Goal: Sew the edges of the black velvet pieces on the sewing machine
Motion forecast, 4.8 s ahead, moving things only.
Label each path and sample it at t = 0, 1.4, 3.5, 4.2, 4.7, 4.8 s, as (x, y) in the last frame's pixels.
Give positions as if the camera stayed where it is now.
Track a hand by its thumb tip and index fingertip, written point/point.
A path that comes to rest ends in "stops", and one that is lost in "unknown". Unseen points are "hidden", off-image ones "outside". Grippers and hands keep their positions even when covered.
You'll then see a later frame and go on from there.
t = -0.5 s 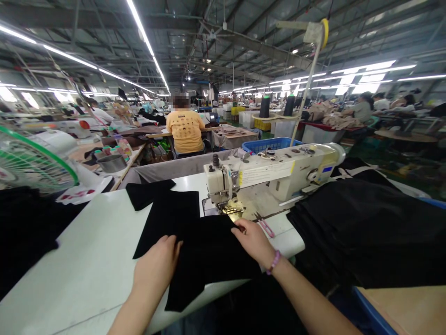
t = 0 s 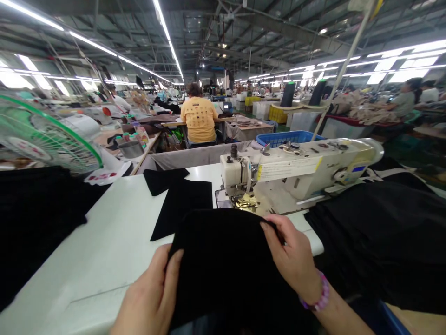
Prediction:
black velvet piece: (226, 270) (220, 266) (220, 262) (217, 265) (215, 252) (216, 252)
left hand: (181, 257)/(178, 257) (183, 243)/(181, 238) unknown
right hand: (262, 226)/(258, 222) (249, 230)/(251, 220) (259, 224)/(258, 221) (264, 278)/(254, 277) (261, 266)/(252, 267) (261, 267)/(252, 267)

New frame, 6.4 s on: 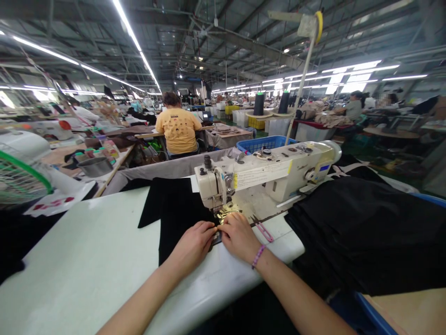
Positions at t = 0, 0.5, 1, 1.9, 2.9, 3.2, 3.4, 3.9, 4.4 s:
black velvet piece: (181, 221) (176, 212) (155, 230) (159, 220) stops
black velvet piece: hidden (357, 218) (330, 234) (210, 307) hidden (206, 296) (193, 271) (193, 273) (194, 283)
left hand: (212, 235)/(219, 233) (208, 226)/(208, 212) (187, 246)/(197, 235) (197, 239)/(200, 233) unknown
right hand: (223, 232)/(217, 233) (293, 221)/(289, 211) unknown

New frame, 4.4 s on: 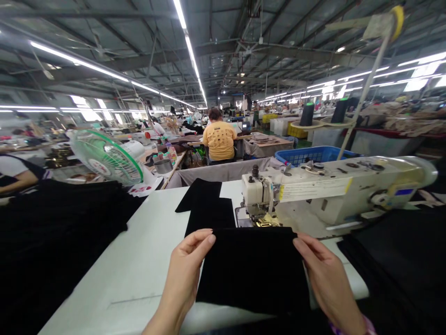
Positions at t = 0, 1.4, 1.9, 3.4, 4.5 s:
black velvet piece: (252, 270) (265, 261) (264, 263) (246, 274) (245, 267)
left hand: (216, 235)/(212, 233) (218, 240)/(205, 231) (225, 235)/(216, 226) (249, 224)/(250, 228) (249, 216)/(248, 220)
right hand: (294, 239)/(290, 235) (291, 233)/(292, 233) (294, 232)/(293, 227) (290, 300)/(279, 303) (288, 296)/(278, 296)

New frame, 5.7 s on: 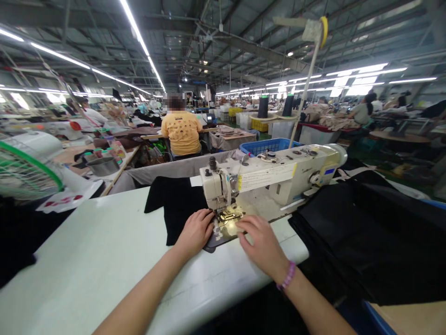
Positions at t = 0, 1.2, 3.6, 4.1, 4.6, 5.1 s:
black velvet piece: (184, 220) (166, 218) (171, 221) stops
black velvet piece: (373, 237) (349, 241) (217, 298) (217, 275) (208, 288) (228, 296)
left hand: (214, 221)/(216, 214) (204, 219)/(201, 203) (173, 312)/(180, 305) (179, 261)/(190, 255) (171, 261)/(175, 258) (179, 274)/(187, 273)
right hand: (244, 230)/(237, 225) (337, 231)/(338, 240) (255, 272)/(264, 288) (229, 239)/(229, 240) (242, 241)/(241, 238) (255, 244)/(253, 240)

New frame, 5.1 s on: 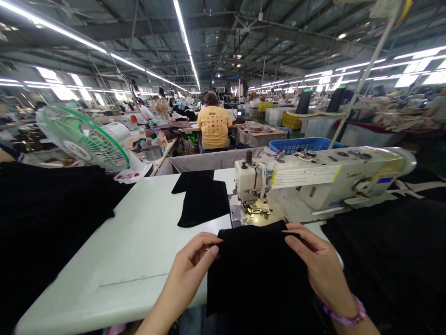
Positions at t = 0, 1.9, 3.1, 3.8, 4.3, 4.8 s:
black velvet piece: (256, 274) (298, 309) (277, 284) (276, 284) (288, 284) (296, 285)
left hand: (216, 245)/(221, 247) (237, 286)/(246, 271) (233, 244)/(227, 236) (226, 234)/(224, 239) (233, 243)/(233, 243) (238, 243)/(240, 245)
right hand: (285, 237)/(281, 233) (340, 271)/(335, 267) (305, 238)/(306, 236) (307, 239)/(307, 238) (320, 238)/(316, 229) (328, 245)/(325, 237)

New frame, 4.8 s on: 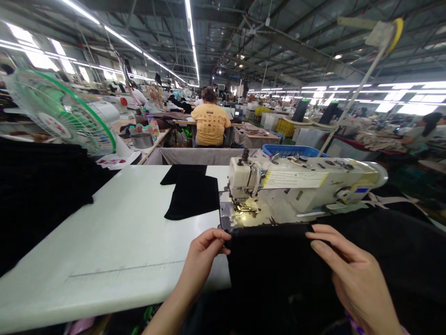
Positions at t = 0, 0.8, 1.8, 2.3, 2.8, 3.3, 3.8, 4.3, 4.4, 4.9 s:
black velvet piece: (279, 279) (255, 267) (257, 260) (264, 257) (228, 252) (218, 263) (215, 251) (215, 247) stops
left hand: (227, 238)/(229, 240) (221, 231)/(218, 232) (220, 228)/(204, 221) unknown
right hand: (311, 244)/(309, 236) (298, 236)/(290, 229) (296, 227)/(293, 224) (294, 220)/(293, 225) (276, 242)/(277, 243) (261, 287)/(255, 282) (257, 270)/(249, 271) (258, 269)/(252, 271) (256, 270)/(251, 273) (257, 267)/(252, 269)

